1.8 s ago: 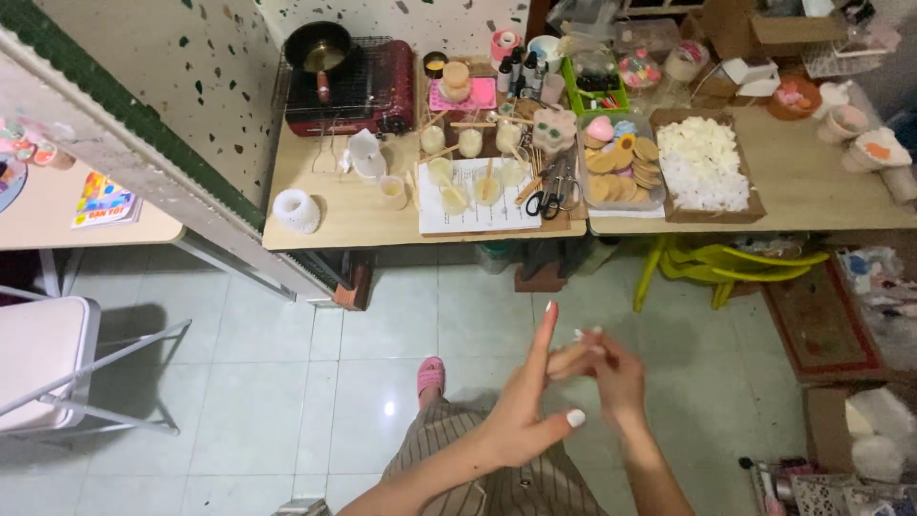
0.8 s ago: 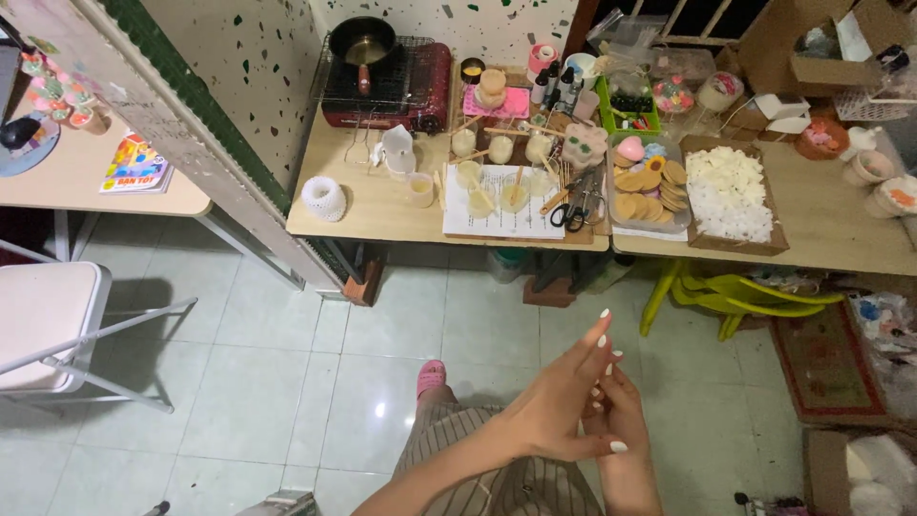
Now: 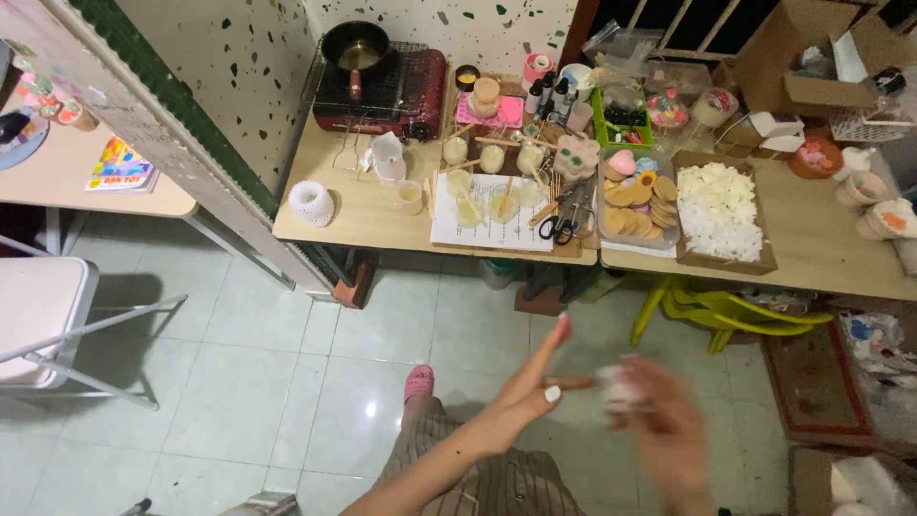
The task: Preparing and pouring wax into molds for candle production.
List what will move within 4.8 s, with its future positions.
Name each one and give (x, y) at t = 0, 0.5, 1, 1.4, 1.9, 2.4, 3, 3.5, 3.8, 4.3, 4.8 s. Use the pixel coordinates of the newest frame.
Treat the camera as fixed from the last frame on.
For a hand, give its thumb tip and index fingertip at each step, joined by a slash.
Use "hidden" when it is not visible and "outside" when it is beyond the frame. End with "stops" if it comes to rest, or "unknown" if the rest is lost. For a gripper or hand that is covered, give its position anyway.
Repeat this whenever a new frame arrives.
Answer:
crumpled white tissue: (618, 388) hidden hidden hidden (478, 239) (372, 227) (363, 210) stops
left hand: (556, 394)/(552, 317) (616, 485)/(606, 357) (565, 368)/(577, 290) (525, 266)/(540, 230) (468, 232)/(478, 244) (373, 230)/(371, 240) (365, 276)/(365, 275) (534, 392)/(537, 354) (544, 347)/(576, 357) (587, 432)/(605, 384) (542, 369)/(570, 354)
right hand: (630, 399)/(630, 370) (567, 402)/(568, 380) (568, 328)/(551, 317) (547, 289)/(538, 284) (494, 262)/(497, 255) (501, 283)/(502, 273) (555, 346)/(565, 337) (583, 339)/(545, 331) (567, 423)/(566, 374) (620, 386)/(600, 358) (577, 367)/(559, 349)

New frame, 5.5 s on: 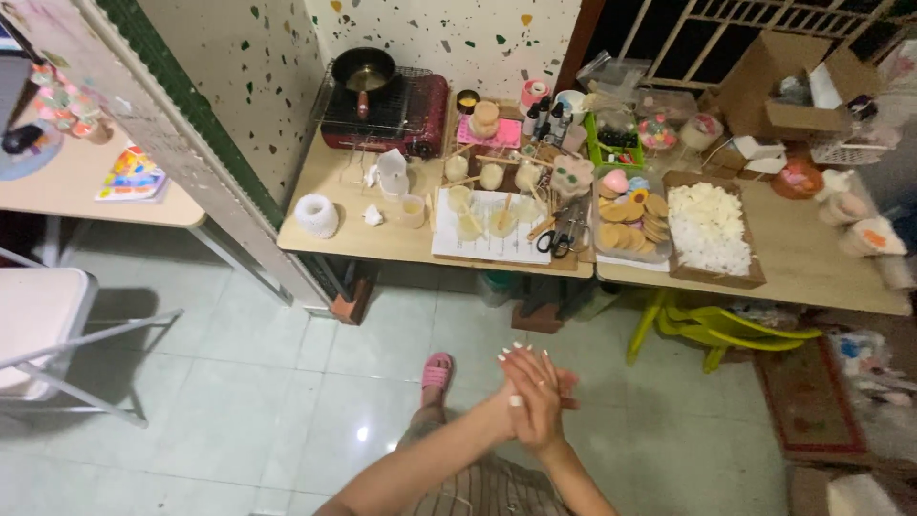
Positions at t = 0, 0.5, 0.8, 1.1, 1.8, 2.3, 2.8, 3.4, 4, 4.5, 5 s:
black saucepan with wooden handle: (364, 70) (364, 70) (364, 70) (364, 70) (364, 70) (347, 65) (375, 37) (411, 113) (412, 130) (409, 131) (405, 130)
left hand: (522, 352)/(554, 364) (550, 380)/(569, 400) (543, 368)/(568, 406) (531, 339)/(559, 371) (353, 187)/(368, 190) (338, 190)/(348, 191) (378, 176)/(374, 163) (365, 148)/(364, 149) (359, 142)/(358, 148) stops
right hand: (511, 389)/(505, 361) (559, 394)/(552, 394) (565, 383)/(558, 398) (558, 343)/(550, 360) (383, 138)/(382, 139) (348, 115)/(357, 119) (384, 94)/(391, 98) (426, 169)/(433, 175) (427, 182)/(436, 184) stops

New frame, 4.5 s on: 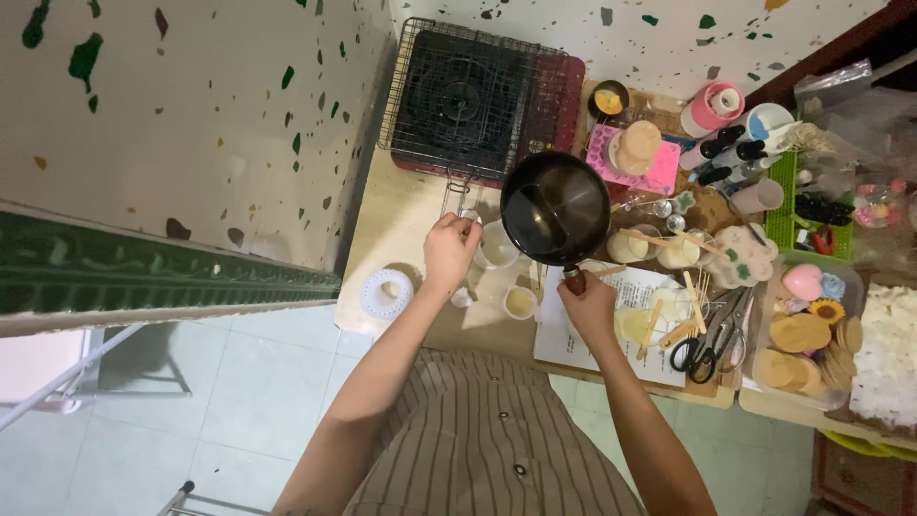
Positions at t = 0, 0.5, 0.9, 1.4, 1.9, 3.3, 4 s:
black saucepan with wooden handle: (555, 208) (551, 211) (556, 207) (540, 129) (478, 69) (476, 83) (476, 83)
translucent measuring cup with metal spoon: (496, 245) (493, 244) (493, 243) (503, 239) (504, 237) (543, 192) (629, 139)
left hand: (477, 224)/(475, 227) (477, 224)/(474, 227) (476, 228)/(473, 233) (492, 261)/(479, 225) (496, 259)/(478, 218) (513, 242)/(485, 207) (601, 110)/(673, 81)
right hand: (562, 284)/(573, 284) (561, 285)/(572, 283) (561, 285)/(569, 289) (544, 210)/(552, 218) (490, 144)/(496, 155) (581, 219)/(584, 204) (759, 141)/(775, 114)

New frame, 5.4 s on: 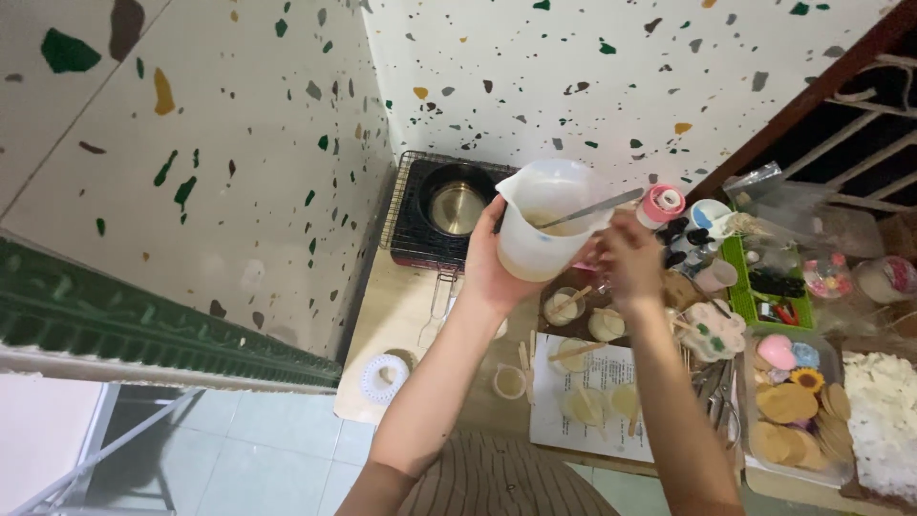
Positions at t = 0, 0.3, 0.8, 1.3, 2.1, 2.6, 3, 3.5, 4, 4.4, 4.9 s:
black saucepan with wooden handle: (457, 201) (439, 194) (478, 257) (480, 224) (552, 136) (647, 58) (673, 55) (678, 56) (680, 59) (673, 59) (670, 61)
translucent measuring cup with metal spoon: (550, 219) (500, 192) (474, 135) (463, 102) (478, 151) (516, 222) (551, 225) stops
left hand: (501, 197)/(553, 182) (455, 177)/(503, 154) (422, 130)/(476, 95) (417, 104)/(474, 65) (433, 144)/(478, 115) (477, 199)/(524, 187) (511, 198)/(559, 187) (514, 195)/(563, 185) (517, 195)/(564, 182) stops
right hand: (603, 233)/(598, 225) (513, 256)/(513, 256) (484, 267)/(491, 267) (483, 265)/(487, 274) (559, 214)/(561, 219) (692, 188)/(693, 189) (726, 206)/(736, 213) (731, 218)/(739, 221) (731, 219)/(736, 193) (731, 223)/(738, 204) (729, 224)/(740, 211)

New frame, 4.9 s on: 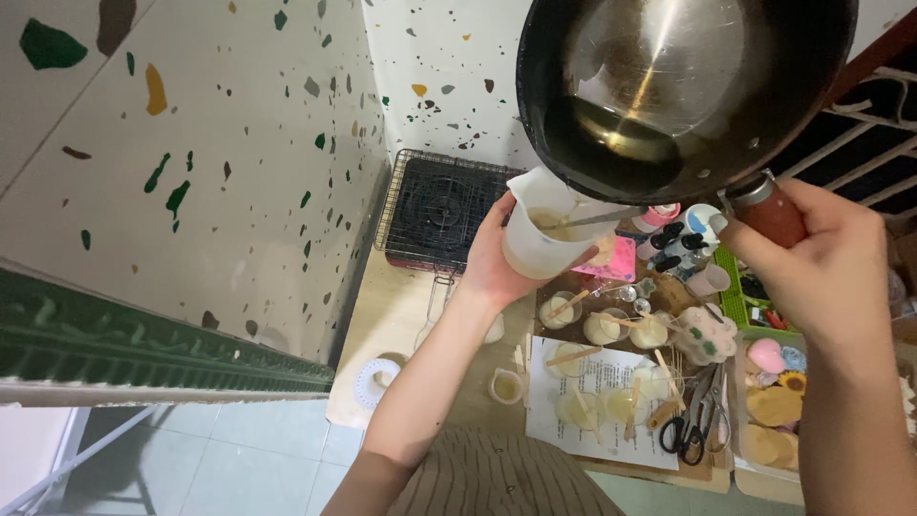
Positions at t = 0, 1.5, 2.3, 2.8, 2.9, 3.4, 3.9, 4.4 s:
black saucepan with wooden handle: (685, 66) (675, 64) (668, 71) (581, 106) (546, 135) (471, 194) (460, 186) (460, 186)
translucent measuring cup with metal spoon: (555, 225) (554, 226) (552, 227) (486, 271) (472, 284) (471, 327) (478, 328) (495, 306)
left hand: (516, 193)/(566, 178) (517, 192)/(566, 176) (514, 195)/(561, 180) (454, 232)/(509, 226) (437, 240)/(500, 236) (427, 254)/(501, 250) (429, 258)/(503, 253) (468, 252)/(528, 258)
right hand: (731, 229)/(742, 216) (728, 225)/(733, 210) (711, 222)/(723, 203) (641, 207)/(640, 210) (599, 217)/(597, 221) (491, 246)/(497, 256) (521, 233)/(525, 224) (536, 320)/(540, 306)

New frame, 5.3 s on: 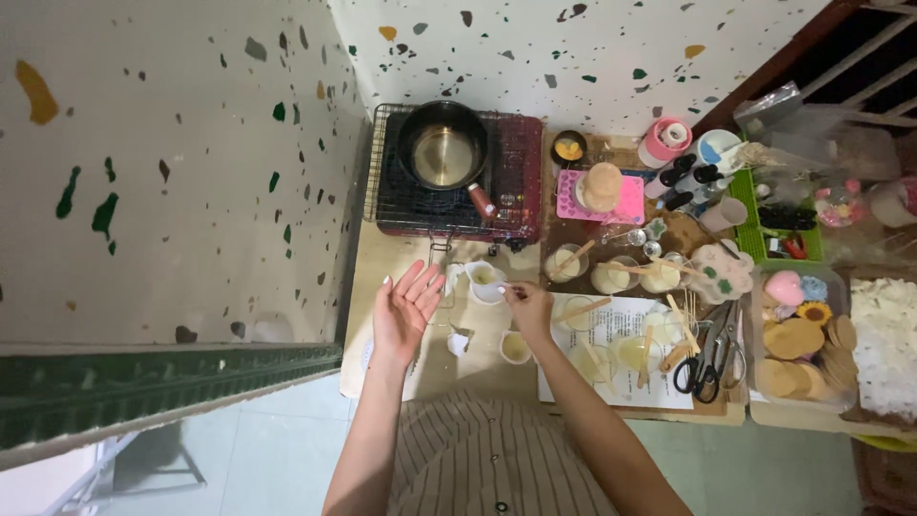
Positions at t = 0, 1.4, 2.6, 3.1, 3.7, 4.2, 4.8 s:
left hand: (389, 277)/(421, 261) outside outside outside outside outside outside
right hand: (503, 288)/(508, 283) outside outside outside outside outside outside

